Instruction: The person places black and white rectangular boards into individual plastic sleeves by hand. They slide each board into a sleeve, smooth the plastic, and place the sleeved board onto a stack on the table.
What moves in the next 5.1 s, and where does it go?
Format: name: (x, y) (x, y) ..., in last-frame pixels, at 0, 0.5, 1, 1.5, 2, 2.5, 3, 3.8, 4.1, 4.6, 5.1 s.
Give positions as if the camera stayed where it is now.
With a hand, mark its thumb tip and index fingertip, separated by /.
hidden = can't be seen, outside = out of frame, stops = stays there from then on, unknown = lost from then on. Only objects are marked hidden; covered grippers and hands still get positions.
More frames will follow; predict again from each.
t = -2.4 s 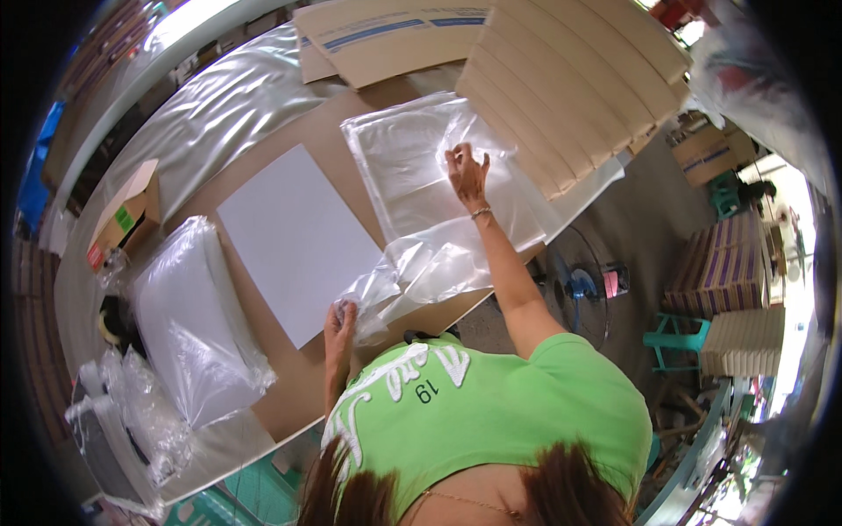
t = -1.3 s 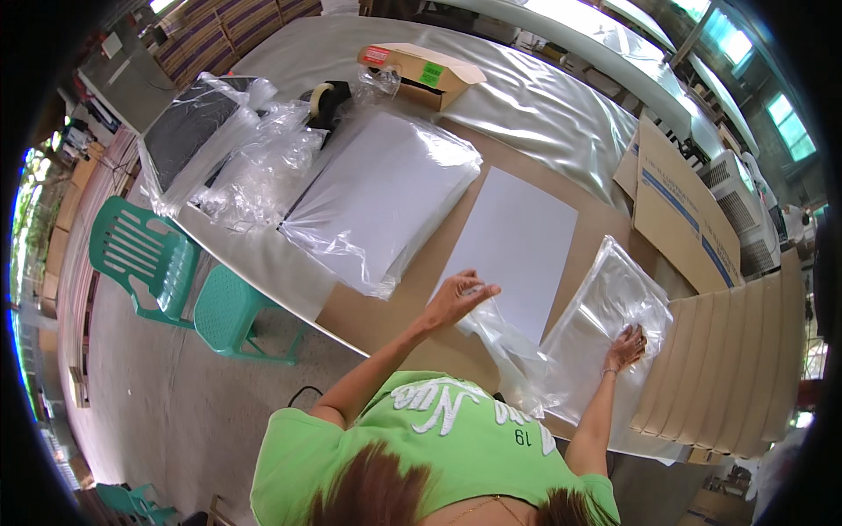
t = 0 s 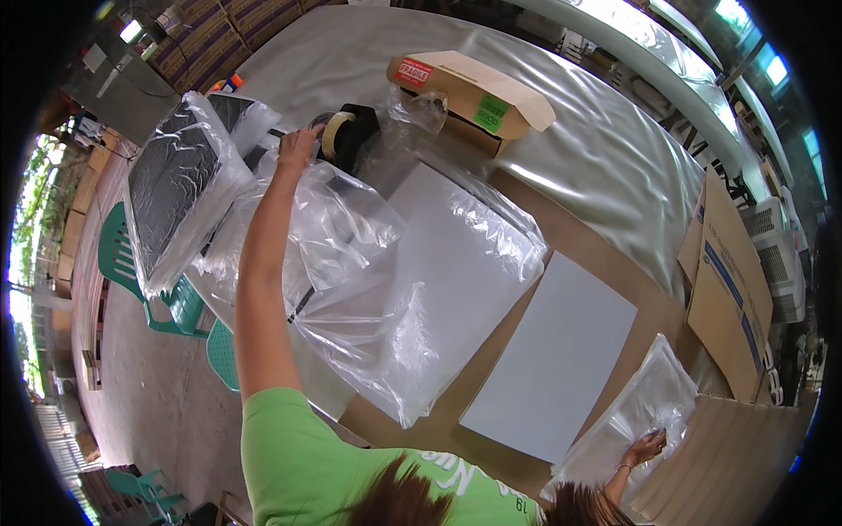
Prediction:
clear plastic sleeve: (335, 230) (338, 217) (475, 287) (620, 365) (641, 469) (575, 493) (547, 502) outside outside (532, 512) (534, 505)
roll of clear tape: hidden (311, 121) (526, 210) (689, 414) (674, 422) stops
left hand: (311, 139)/(320, 126) (305, 128)/(304, 126) (516, 251)/(542, 242) (671, 416)/(676, 416) (687, 439)/(688, 433) (589, 472)/(586, 439) (548, 486)/(544, 460) (530, 514)/(530, 505) (518, 517)/(516, 509) (529, 516)/(535, 495) (508, 485)/(522, 480)
right hand: (657, 432)/(665, 429) (657, 432)/(665, 431) (651, 413)/(661, 411) (667, 431)/(670, 424) (663, 463)/(678, 447) (649, 468)/(637, 463) (634, 479)/(630, 469) outside outside (577, 495)/(578, 485) (647, 483)/(645, 472)

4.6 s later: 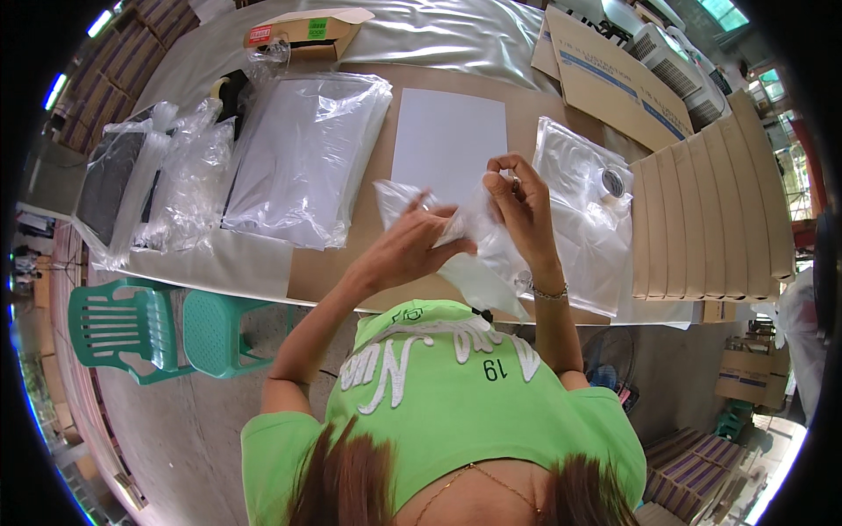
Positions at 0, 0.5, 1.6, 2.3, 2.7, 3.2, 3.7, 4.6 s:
board with white front and black back: (450, 155) (450, 155) (450, 155) (450, 155) (450, 155) (450, 155) (452, 170) (449, 293)
clear plastic sleeve: (467, 239) (477, 250) (438, 198) (427, 235) (464, 233) (439, 264) (445, 261) (459, 318)
left hand: (468, 247)/(462, 226) (416, 211)/(442, 224) (349, 174)/(378, 171) (349, 163)/(385, 160) (361, 216)/(382, 207) (365, 262)/(379, 223) (382, 263)/(385, 222) (277, 317)/(272, 218)
right hand: (486, 184)/(485, 181) (590, 193)/(572, 176) (543, 238)/(516, 227) (504, 246)/(458, 251) (588, 257)/(539, 234) (511, 268)/(511, 249) (518, 263)/(516, 229) (627, 311)/(629, 300)

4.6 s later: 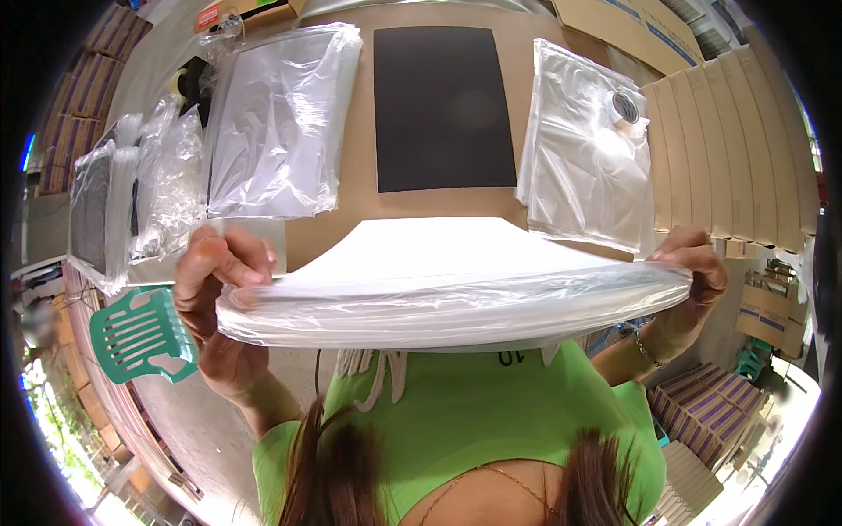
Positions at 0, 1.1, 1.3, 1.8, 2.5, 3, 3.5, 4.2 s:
board with white front and black back: (445, 260) (476, 295) (479, 308) (480, 311) (474, 316) (457, 314) (456, 317) (354, 93)
clear plastic sleeve: (450, 309) (459, 325) (459, 325) (456, 319) (459, 327) (450, 324) (453, 323) (352, 98)
left hand: (238, 339)/(204, 229) (354, 265)/(350, 215) (362, 247)/(359, 209) (384, 225)/(386, 204) (348, 230)/(355, 217) (347, 223)/(347, 206) (355, 224)/(359, 207) (298, 194)/(286, 171)
right hand: (660, 270)/(663, 256) (537, 238)/(525, 211) (530, 221)/(521, 206) (496, 197)/(491, 193) (515, 220)/(511, 205) (510, 228)/(508, 211) (518, 224)/(512, 210) (492, 203)/(488, 197)

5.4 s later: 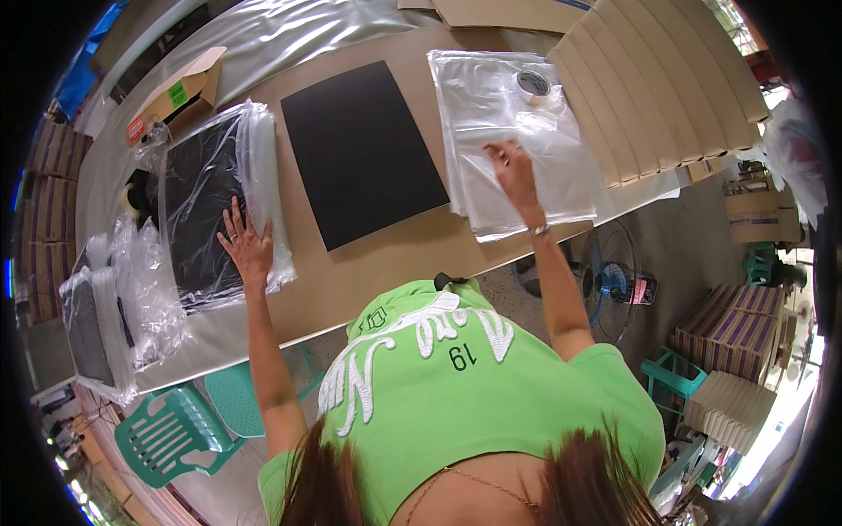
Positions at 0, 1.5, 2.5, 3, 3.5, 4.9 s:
clear plastic sleeve: (513, 145) (541, 109) (587, 140) (512, 134) (528, 138) (496, 81)
left hand: (268, 222)/(246, 203) (414, 309)/(395, 308) (549, 93)/outside (378, 35)/(373, 53) (386, 85)/(430, 106) (385, 161)/(386, 166)
right hand: (490, 151)/(487, 148) (591, 82)/(594, 81) (616, 42)/(569, 7) (626, 51)/(598, 42) (619, 62)/(593, 51) (597, 25)/(592, 24)

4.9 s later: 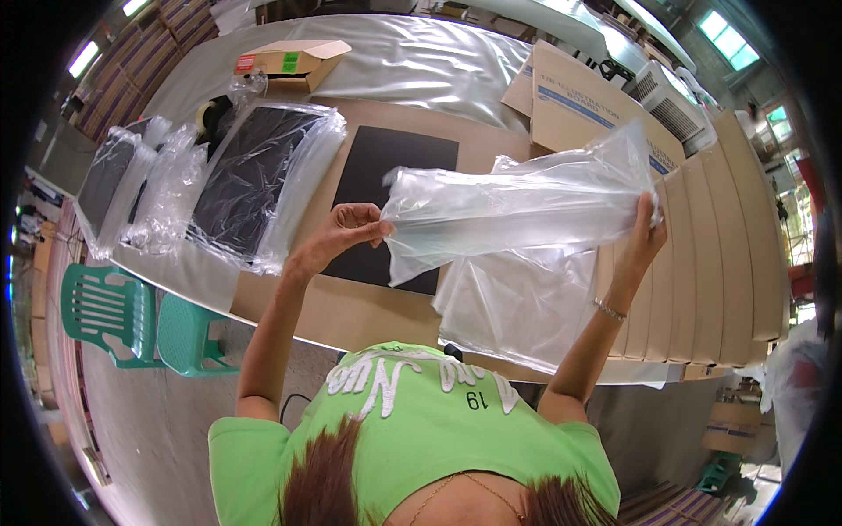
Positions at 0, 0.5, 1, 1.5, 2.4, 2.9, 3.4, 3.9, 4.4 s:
clear plastic sleeve: (520, 210) (508, 261) (487, 301) (493, 293) (445, 225) (462, 254) (477, 270) (482, 308) (405, 261)
crumpled piece of clear plastic: hidden hidden hidden hidden (600, 274) (583, 282) stops
left hand: (390, 230)/(390, 234) (421, 250)/(426, 256) (406, 280)/(411, 288) (436, 288)/(436, 293) (412, 236)/(416, 239) (461, 288)/(465, 275) (472, 287)/(468, 263) (406, 245)/(421, 261) (319, 184)/(348, 169)
right hand: (647, 194)/(645, 192) (619, 242)/(620, 237) (574, 303)/(575, 306) (447, 300)/(453, 283) (582, 270)/(591, 259) (475, 285)/(474, 275) (498, 251)/(499, 248) (617, 292)/(588, 267) (506, 275)/(466, 287)

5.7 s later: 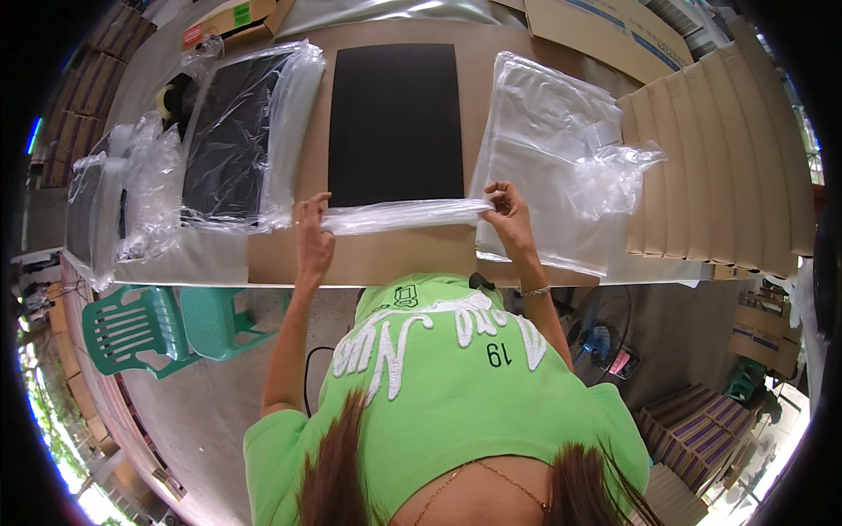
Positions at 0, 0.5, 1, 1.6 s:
black rectangular board: (396, 124) (373, 132) (335, 144) (335, 200)
clear plastic sleeve: (405, 216) (398, 222) (383, 212) (330, 220)
left hand: (321, 229)/(326, 196) (329, 244)/(331, 195) (297, 224)/(306, 186) (171, 192)/(170, 156)
right hand: (483, 211)/(486, 193) (469, 215)/(465, 183) (491, 217)/(479, 176) (600, 226)/(609, 201)

